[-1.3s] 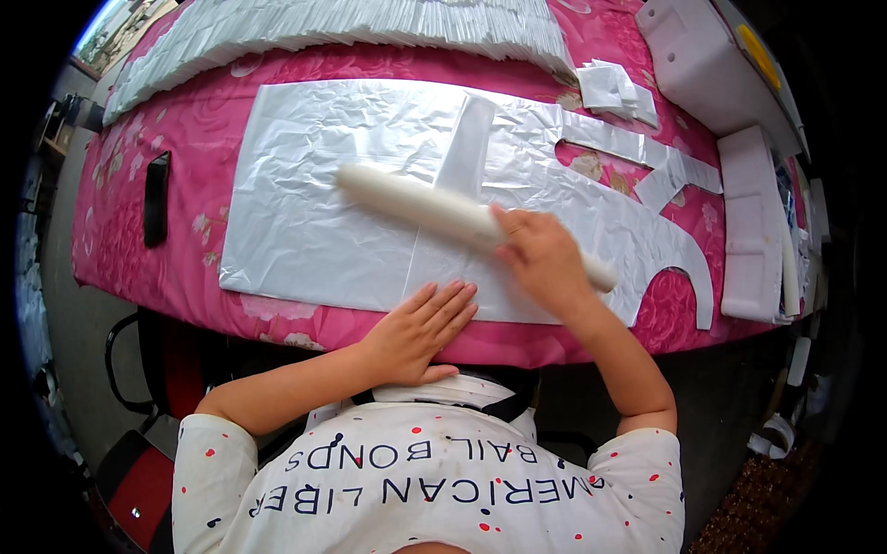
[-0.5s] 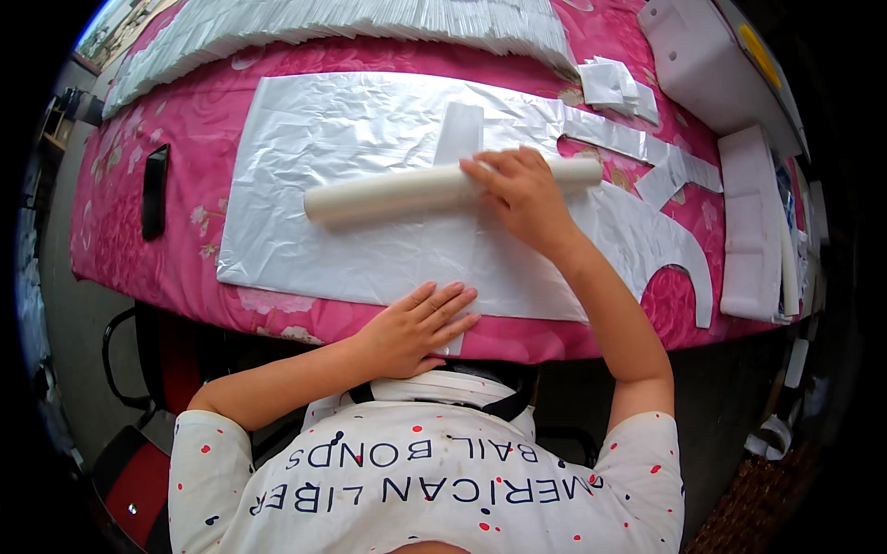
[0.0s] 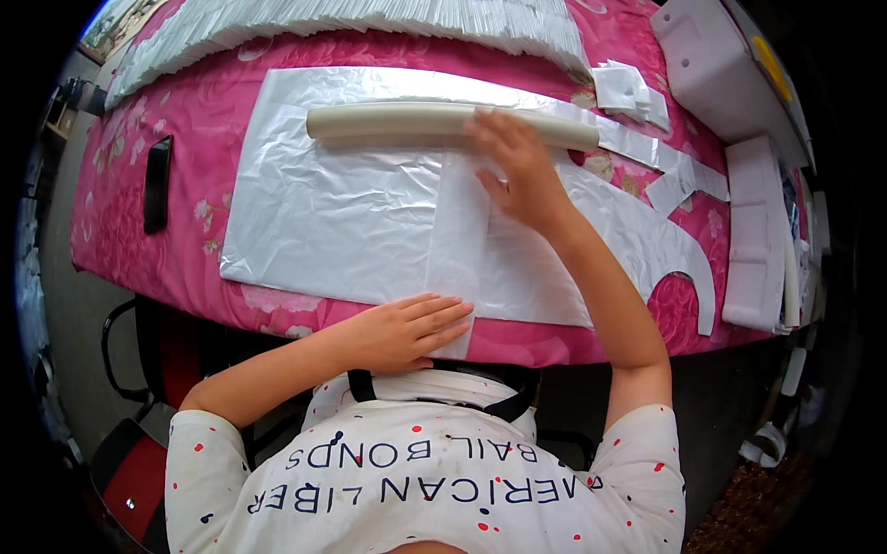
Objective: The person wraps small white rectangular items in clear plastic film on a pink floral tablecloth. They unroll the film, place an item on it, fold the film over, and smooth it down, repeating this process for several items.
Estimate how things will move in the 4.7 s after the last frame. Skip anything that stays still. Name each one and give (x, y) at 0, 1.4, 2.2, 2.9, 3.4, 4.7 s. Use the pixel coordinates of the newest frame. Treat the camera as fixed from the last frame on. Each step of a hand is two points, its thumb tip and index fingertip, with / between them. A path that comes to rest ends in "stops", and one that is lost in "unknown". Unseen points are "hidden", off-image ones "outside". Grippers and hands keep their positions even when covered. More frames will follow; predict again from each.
white plastic apron: (457, 229) (468, 202) (472, 200) (459, 231) (458, 225) hidden
left hand: (432, 363)/(467, 326) (459, 279)/(464, 219) (443, 237)/(460, 210) (430, 279)/(439, 234) (438, 239)/(432, 179) (340, 355)/(349, 350)
right hand: (487, 168)/(468, 135) (481, 226)/(485, 239) (496, 226)/(472, 198) (484, 261)/(481, 257) (476, 232)/(484, 249) (334, 338)/(325, 289)

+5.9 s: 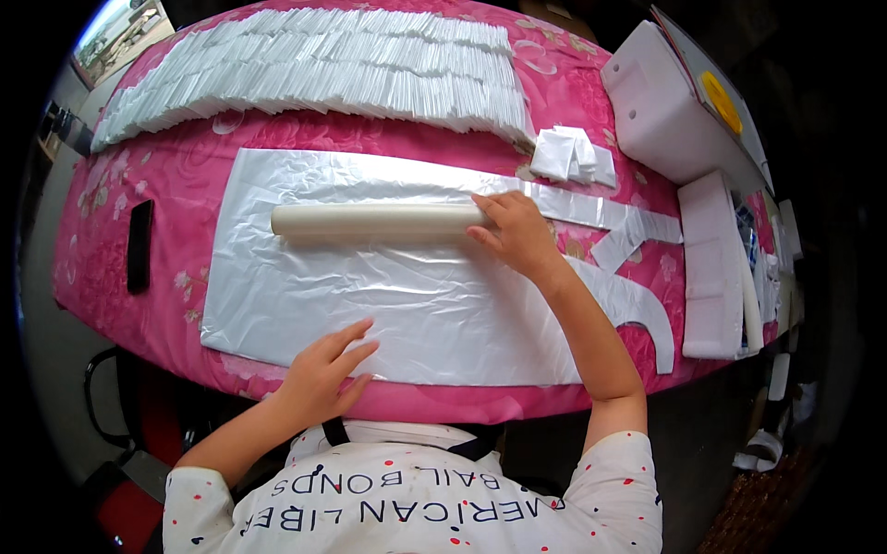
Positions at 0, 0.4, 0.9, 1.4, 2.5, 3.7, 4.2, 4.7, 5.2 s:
cream-white rolling tube: (395, 220) (436, 297) (484, 320) (492, 326) (488, 323) (487, 322) (487, 322) (487, 324) (457, 313)
white plastic apron: (395, 270) (395, 270) (395, 270) (440, 272) (404, 267) (403, 264) (376, 253) (375, 263) (381, 267)
left hand: (366, 378)/(372, 345) (449, 360)/(440, 289) (495, 385)/(506, 331) (506, 384)/(522, 330) (463, 321)/(476, 279) (463, 319)/(469, 273) (466, 318)/(474, 270) (442, 217)/(459, 212) (398, 214)/(414, 204)
right hand: (476, 228)/(483, 192) (460, 361)/(464, 324) (652, 323)/(659, 310) (601, 329)/(606, 326) (467, 427)/(485, 423) (685, 210)/(682, 187) (257, 303)/(251, 265) (483, 318)/(479, 285) (433, 344)/(429, 288)

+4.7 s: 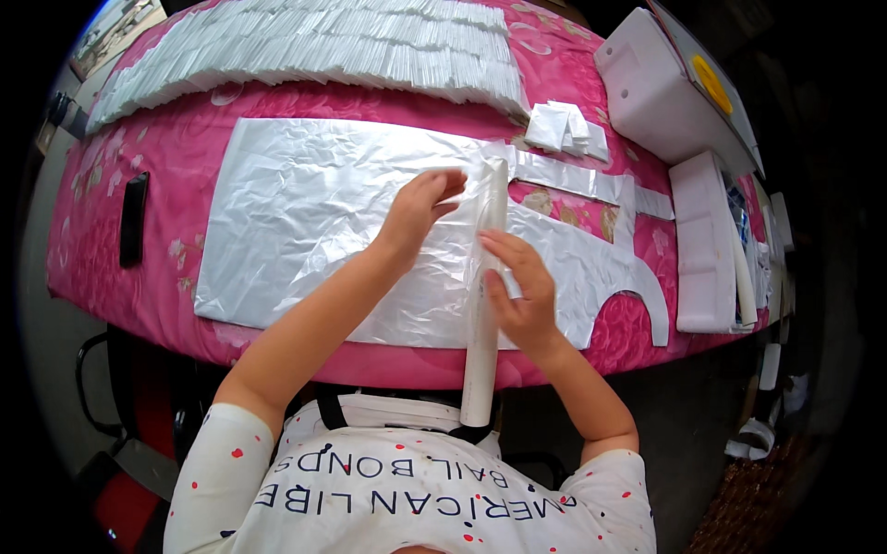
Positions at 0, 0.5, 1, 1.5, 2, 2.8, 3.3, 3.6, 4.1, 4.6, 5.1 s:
cream-white rolling tube: (486, 288) (456, 280) (320, 265) (250, 237) (257, 232) (354, 251) (375, 247) (358, 281) (347, 340) (347, 356) (396, 375)
white plastic apron: (374, 229) (380, 237) (328, 238) (264, 215) (278, 191) (370, 208) (394, 204) (374, 245) (372, 303) (410, 282) (457, 253)
left hand: (443, 179)/(459, 177) (400, 175)/(415, 168) (182, 325)/(199, 315) (251, 354)/(220, 316) (253, 388)/(291, 330) (330, 387)/(359, 353) (308, 327)/(368, 336) (326, 333)/(344, 345) (320, 396)/(328, 396) (318, 410)/(322, 405) (319, 410)/(325, 377)
right hand: (484, 277)/(481, 241) (432, 307)/(429, 250) (329, 296)/(307, 261) (217, 268)/(207, 230) (239, 203)/(228, 214) (349, 299)/(333, 266) (336, 320)/(343, 302) (351, 323)/(358, 320) (445, 201)/(439, 210) (502, 178)/(502, 182) (527, 160)/(528, 162)

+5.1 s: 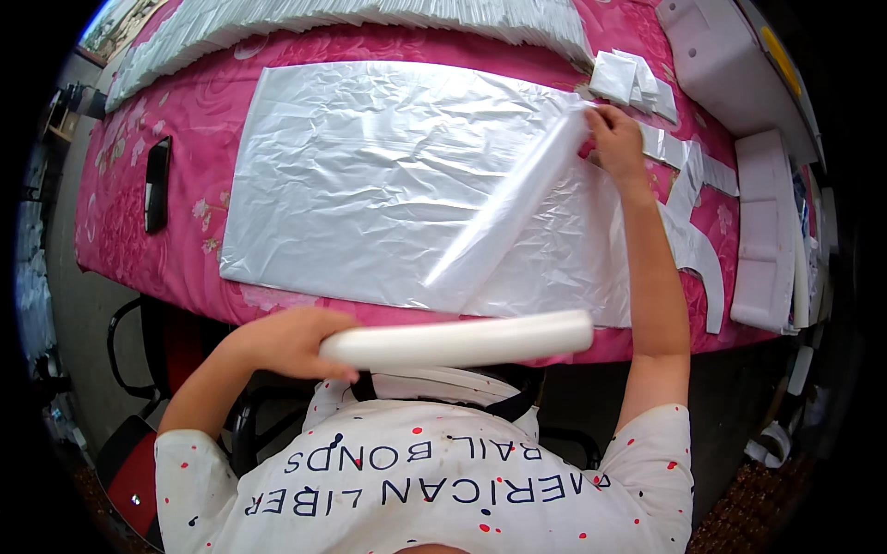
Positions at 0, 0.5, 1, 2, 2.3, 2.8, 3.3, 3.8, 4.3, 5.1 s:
cream-white rolling tube: (437, 342) (451, 236) (450, 243) (475, 146) (477, 112) stops
white plastic apron: (509, 208) (472, 197) (470, 200) (463, 216) (460, 223) (460, 255) (466, 201) (469, 187) (472, 188) (460, 217)
left hand: (351, 382)/(359, 344) (440, 346)/(467, 286) (454, 368)/(474, 292) (453, 362)/(478, 310) (426, 356)/(454, 324) (435, 353)/(456, 279) (435, 246)/(430, 188) (463, 266)/(459, 204) (440, 226)/(460, 193) (434, 251)/(435, 210)
right hand: (588, 111)/(588, 112) (514, 97)/(516, 100) (481, 254)/(473, 209) (507, 165)/(495, 128) (511, 150)/(492, 113) (482, 276)/(460, 251) (482, 221)/(483, 227) (478, 215)/(489, 215) (501, 216)/(473, 187) (482, 239)/(479, 241)

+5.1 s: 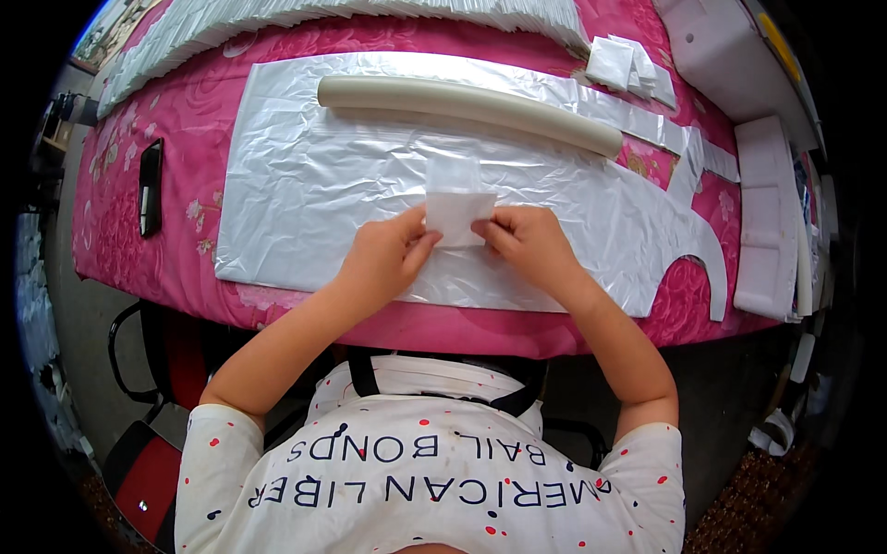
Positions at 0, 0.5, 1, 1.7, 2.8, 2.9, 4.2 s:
cream-white rolling tube: (474, 105) (474, 105) (474, 105) (474, 105) (474, 105) (474, 105) (535, 218)
white plastic apron: (457, 208) (453, 200) (466, 196) hidden (617, 56) (613, 55) (608, 58)
left hand: (432, 243)/(431, 201) (430, 210)/(410, 144) (492, 254)/(455, 162) (351, 316)/(357, 286) (372, 342)/(374, 311) (374, 341)/(375, 311) (534, 308)/(552, 244)
right hand: (480, 230)/(478, 232) (467, 199)/(486, 224) (466, 201)/(483, 224) (408, 214)/(414, 160) (620, 55)/(633, 57) (619, 53)/(636, 54) (710, 267)/(717, 255)

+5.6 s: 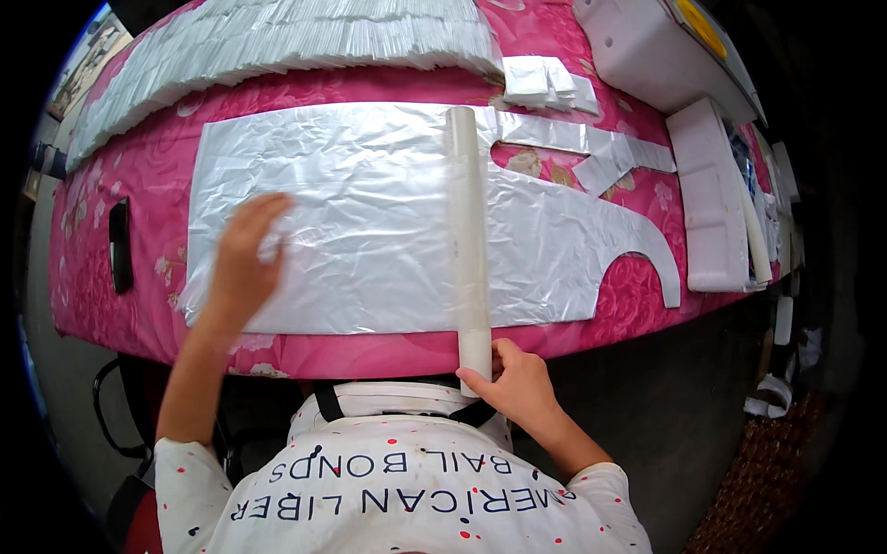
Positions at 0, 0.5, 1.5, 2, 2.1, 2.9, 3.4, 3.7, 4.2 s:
white plastic apron: (374, 222) (382, 213) (378, 208) (357, 208) (371, 204) (364, 211) (363, 209) (350, 211) (348, 209)
left hand: (273, 236)/(283, 201) (447, 273)/(448, 223) (443, 280)/(443, 221) (453, 272)/(449, 222) (457, 277)/(454, 225) (450, 278)/(448, 221) (430, 256)/(432, 202) (455, 153)/(438, 127) (412, 121)/(435, 134)
right hand: (461, 374)/(488, 358) (475, 314)/(491, 322) (567, 51)/(541, 23) (217, 270)/(202, 223) (272, 232)/(239, 187) (547, 124)/(543, 122) (630, 172)/(649, 167) (472, 292)/(473, 246) (477, 307)/(470, 258)

